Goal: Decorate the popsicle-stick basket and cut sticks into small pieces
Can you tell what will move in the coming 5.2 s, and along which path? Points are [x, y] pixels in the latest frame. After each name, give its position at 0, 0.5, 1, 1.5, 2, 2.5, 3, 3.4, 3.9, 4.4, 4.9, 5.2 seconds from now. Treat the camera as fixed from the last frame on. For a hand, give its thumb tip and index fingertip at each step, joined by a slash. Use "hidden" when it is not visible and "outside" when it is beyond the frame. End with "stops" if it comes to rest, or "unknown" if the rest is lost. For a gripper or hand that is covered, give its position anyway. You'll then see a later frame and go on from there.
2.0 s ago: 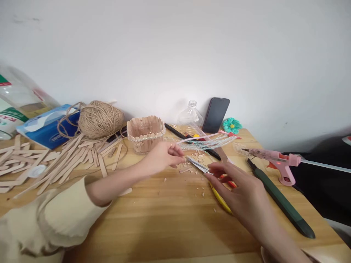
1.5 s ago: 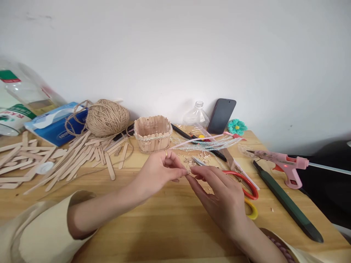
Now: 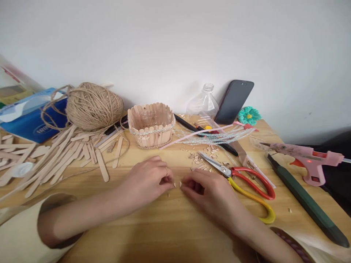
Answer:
left hand: [171, 182]/[171, 184] [174, 181]/[172, 187] [174, 181]/[172, 187] [174, 181]/[173, 187] [173, 181]/[172, 187] [173, 180]/[170, 185] [174, 181]/[170, 185] [173, 181]/[171, 186] [173, 181]/[172, 186] [170, 178]/[170, 184] [159, 170]/[166, 174] [160, 170]/[167, 174]
right hand: [187, 185]/[186, 190] [184, 184]/[181, 190] [183, 185]/[180, 191] [183, 184]/[181, 192] [184, 185]/[180, 191] [183, 186]/[181, 192] [183, 186]/[181, 193] [182, 185]/[182, 194] [183, 184]/[181, 191] [191, 178]/[187, 183] [230, 162]/[221, 160] [192, 182]/[186, 178]

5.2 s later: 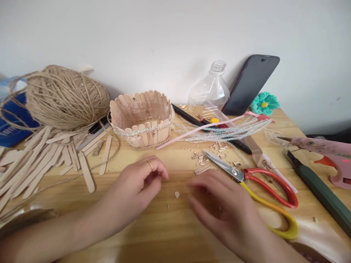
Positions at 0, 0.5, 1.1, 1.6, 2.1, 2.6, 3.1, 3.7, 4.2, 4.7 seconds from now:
scissors with red and yellow handles: [249, 183] [249, 183] [249, 183] [249, 183] [249, 183] [249, 183] [249, 184] [314, 194] outside [341, 193]
small cut wooden piece: [178, 194] [178, 194] [178, 195] [197, 178] hidden hidden hidden hidden hidden hidden
left hand: [156, 177]/[165, 182] [157, 178]/[166, 183] [158, 178]/[166, 183] [174, 174]/[172, 171] [166, 179]/[164, 175] [198, 252]/[193, 244] [192, 212]/[193, 212] [207, 163]/[212, 167] [229, 145]/[232, 156] unknown
right hand: [196, 193]/[189, 189] [184, 198]/[177, 194] [184, 194]/[180, 199] [203, 174]/[196, 176] [199, 188]/[196, 193] [202, 252]/[190, 252] [263, 198]/[260, 184] [283, 196]/[305, 187] [317, 189]/[334, 183] [336, 193]/[328, 172]

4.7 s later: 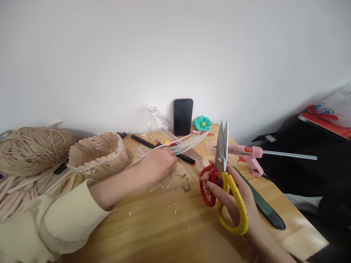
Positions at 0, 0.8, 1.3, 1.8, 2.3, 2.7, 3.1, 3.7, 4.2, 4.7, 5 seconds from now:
scissors with red and yellow handles: [222, 179] [160, 182] [127, 190] [131, 181] [132, 177] [129, 182] [138, 178] [119, 202] [111, 211] [108, 212] [107, 212]
small cut wooden piece: hidden [139, 193] [108, 201] [115, 193] [116, 193] [117, 193] [115, 181] [92, 179] [88, 182] [86, 187] [87, 187]
right hand: [207, 180]/[210, 168] [134, 195]/[150, 170] [101, 203]/[119, 178] [110, 193]/[123, 175] [109, 188]/[126, 170] [109, 197]/[124, 175] [122, 189]/[134, 164] [96, 219]/[119, 186] [81, 235]/[111, 194] [77, 238]/[110, 196] [75, 237]/[109, 199]

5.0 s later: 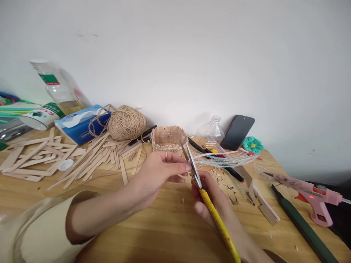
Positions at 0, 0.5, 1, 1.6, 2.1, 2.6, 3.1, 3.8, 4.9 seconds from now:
small cut wooden piece: [190, 167] [191, 168] [191, 169] [188, 170] [187, 167] [188, 167] [189, 168] [184, 160] [190, 166]
left hand: [194, 167]/[188, 166] [194, 168]/[189, 168] [193, 170]/[187, 169] [191, 170]/[186, 171] [189, 167]/[185, 168] [193, 168]/[187, 169] [192, 168]/[187, 169] [186, 160]/[183, 159] [194, 166]/[186, 165]
right hand: [194, 200]/[190, 182] [196, 203]/[191, 185] [197, 206]/[191, 187] [201, 212]/[189, 186] [196, 204]/[191, 183] [197, 204]/[192, 186] [197, 206]/[193, 188] [198, 206]/[197, 190] [203, 207]/[192, 187]

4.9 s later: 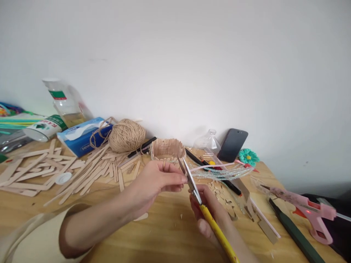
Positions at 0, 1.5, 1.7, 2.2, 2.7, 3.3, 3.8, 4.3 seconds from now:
scissors with red and yellow handles: [202, 207] [202, 210] [203, 210] [205, 207] [209, 210] [205, 213] [204, 213] [207, 210]
small cut wooden piece: [186, 178] [182, 180] [182, 180] [179, 174] [183, 177] [183, 179] [183, 180] [182, 170]
left hand: [191, 178]/[183, 177] [184, 181]/[181, 178] [184, 180]/[180, 178] [181, 178]/[179, 176] [186, 177]/[184, 175] [183, 182]/[180, 179] [182, 182]/[179, 179] [186, 170]/[182, 174]
right hand: [198, 220]/[189, 199] [192, 222]/[193, 207] [192, 223]/[194, 208] [191, 219]/[198, 209] [205, 225]/[195, 199] [202, 231]/[191, 203] [202, 232]/[192, 205] [202, 229]/[197, 202]

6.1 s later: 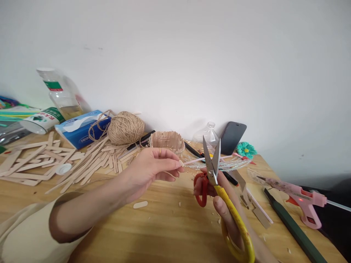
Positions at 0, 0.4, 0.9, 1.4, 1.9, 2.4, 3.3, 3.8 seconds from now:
scissors with red and yellow handles: [217, 190] [207, 198] [204, 200] [303, 205] [282, 221] [282, 217] [282, 213] [281, 214]
small cut wooden piece: [182, 164] [184, 167] [184, 169] [187, 185] [199, 189] hidden hidden hidden
left hand: [184, 163]/[180, 164] [187, 167]/[182, 168] [189, 172]/[182, 167] [192, 186]/[186, 183] [199, 188]/[197, 190] [210, 181]/[211, 184] [211, 173]/[220, 179] [217, 178]/[219, 182]
right hand: [215, 196]/[201, 181] [205, 209]/[192, 187] [202, 218]/[191, 192] [278, 201]/[276, 190] [261, 217]/[252, 205] [265, 212]/[256, 216] stops

